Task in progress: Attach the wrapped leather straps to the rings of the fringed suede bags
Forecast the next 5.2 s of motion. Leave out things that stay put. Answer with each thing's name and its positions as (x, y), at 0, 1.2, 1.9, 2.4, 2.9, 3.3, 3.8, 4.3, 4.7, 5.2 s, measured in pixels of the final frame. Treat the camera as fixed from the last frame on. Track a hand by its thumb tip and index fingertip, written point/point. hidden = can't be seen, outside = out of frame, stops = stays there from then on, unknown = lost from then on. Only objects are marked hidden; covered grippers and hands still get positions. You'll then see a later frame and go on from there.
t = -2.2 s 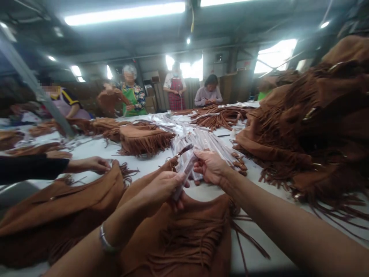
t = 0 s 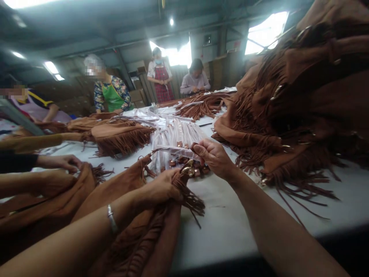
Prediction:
brown fringed suede bag: (135, 223) (121, 193) (118, 195) (103, 197) (103, 202) (108, 199) (106, 204) (101, 203) (102, 204) (98, 204)
plastic-wrapped leather strap: (178, 151) (165, 155) (165, 159) (153, 157) (154, 161) (156, 159) (159, 161) (174, 162) (159, 163) (158, 162)
left hand: (185, 200)/(195, 181) (166, 169)/(172, 184) (171, 173)/(176, 184) (160, 166)/(168, 179) (161, 171)/(166, 184) (162, 174)/(168, 186) (166, 179)/(171, 192) (161, 176)/(165, 186) (165, 181)/(167, 188) (163, 178)/(169, 188)
right hand: (194, 146)/(196, 154) (174, 162)/(178, 168) (173, 173)/(179, 176) (158, 173)/(164, 175) (161, 164)/(169, 173) (164, 167)/(170, 170) (167, 174)/(170, 177) (185, 185)/(191, 190) (169, 176)/(169, 176) (171, 173)/(171, 173)

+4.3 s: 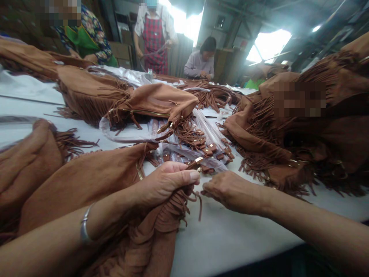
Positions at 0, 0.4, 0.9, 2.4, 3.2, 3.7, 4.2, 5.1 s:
brown fringed suede bag: (110, 212) (107, 209) (103, 209) (93, 216) (91, 220) (91, 219) (95, 221) (92, 222)
left hand: (204, 178)/(198, 188) (203, 184)/(196, 189) (198, 179)/(199, 190) (200, 190)/(193, 191) (202, 197)/(190, 198) (200, 195)/(191, 196) (203, 208)/(193, 211) (194, 210)/(191, 211)
right hand: (210, 185)/(215, 192) (208, 178)/(204, 177) (212, 174)/(209, 174) (216, 202)/(209, 193) (212, 202)/(209, 196) (213, 190)/(207, 185) (211, 191)/(220, 200) (200, 197)/(206, 208)

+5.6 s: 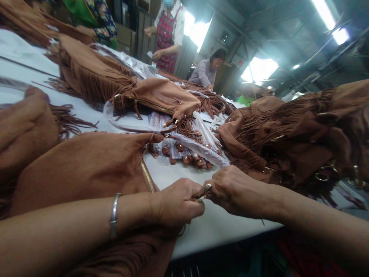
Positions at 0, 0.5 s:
plastic-wrapped leather strap: (203, 151) (207, 143)
right hand: (212, 190)/(219, 196) (216, 183)/(213, 192)

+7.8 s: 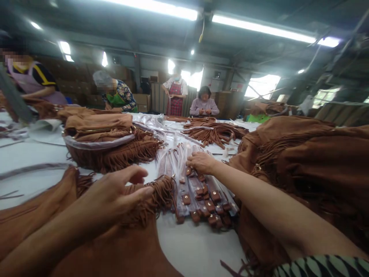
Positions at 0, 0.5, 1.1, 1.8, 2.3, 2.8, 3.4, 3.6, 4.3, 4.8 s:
brown fringed suede bag: (118, 246) (118, 246) (118, 246) (122, 249) (114, 261) outside outside outside outside outside
plastic-wrapped leather strap: (190, 163) (182, 161) (178, 182) (219, 209) (221, 216) (215, 219) (208, 220) (207, 223) (197, 230) (202, 250)
left hand: (151, 186)/(146, 179) (182, 168)/(176, 172) (172, 167)/(173, 181) (177, 182)/(168, 185) (180, 203)/(178, 196) (172, 224)/(169, 210) (173, 232)/(169, 217) (172, 229)/(167, 214) (165, 219)/(165, 211) (166, 233)/(166, 219)
right hand: (193, 166)/(191, 167) (186, 164)/(185, 165) (178, 185)/(182, 190) (188, 188)/(186, 197) (195, 186)/(191, 194) (187, 197)/(186, 208) (181, 207)/(183, 218) (176, 221)/(179, 220) (172, 212)/(169, 218) (171, 212)/(173, 227)

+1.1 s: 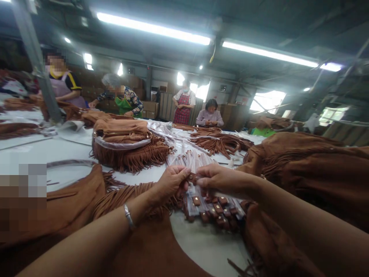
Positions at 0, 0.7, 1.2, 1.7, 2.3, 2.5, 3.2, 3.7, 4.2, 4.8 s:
brown fringed suede bag: (135, 246) (142, 237) (140, 244) (126, 267) outside outside outside outside outside outside
plastic-wrapped leather strap: (196, 181) (228, 209) (230, 215) (225, 216) (219, 216) (219, 218) (211, 223) (215, 239) (218, 239) (227, 239)
left hand: (192, 168)/(190, 180) (189, 184)/(180, 186) (194, 201)/(191, 196) (187, 218)/(183, 207) (188, 225)/(183, 213) (187, 222)/(181, 210) (182, 213)/(181, 207) (182, 225)/(181, 214) (183, 226)/(183, 216) (185, 228)/(184, 218)
right hand: (197, 183)/(200, 187) (201, 189)/(198, 198) (207, 187)/(202, 194) (201, 196)/(199, 206) (196, 204)/(196, 214) (192, 214)/(193, 216) (189, 206)/(185, 212) (187, 207)/(189, 220) (188, 210)/(189, 222) (191, 208)/(193, 223)

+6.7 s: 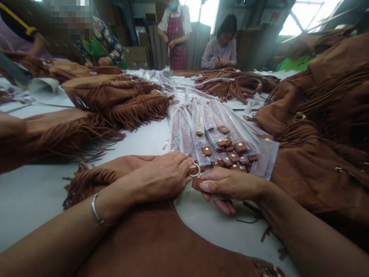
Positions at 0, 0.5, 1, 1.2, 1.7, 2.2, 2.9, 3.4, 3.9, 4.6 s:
brown fringed suede bag: (143, 228) (142, 228) (142, 226) (143, 226) (143, 225) (146, 225) (146, 227) (150, 230) (148, 232) (152, 232)
plastic-wrapped leather strap: (255, 187) (255, 189) (255, 192) (255, 193) (252, 197) (253, 198) (257, 192) (261, 195) (249, 195) (260, 201)
left hand: (190, 175)/(192, 169) (189, 176)/(191, 169) (189, 174)/(190, 168) (189, 173)/(188, 168) (185, 171)/(185, 165) (188, 169)/(185, 164) (183, 179)/(181, 176) (188, 176)/(183, 174) (185, 178)/(181, 177) (190, 178)/(187, 177)
right hand: (198, 185)/(208, 198) (197, 187)/(207, 201) (198, 183)/(204, 198) (197, 184)/(203, 199) (195, 179)/(198, 191) (196, 170)/(197, 182) (194, 179)/(201, 191) (195, 178)/(203, 189) (190, 179)/(200, 190) (196, 172)/(206, 182)

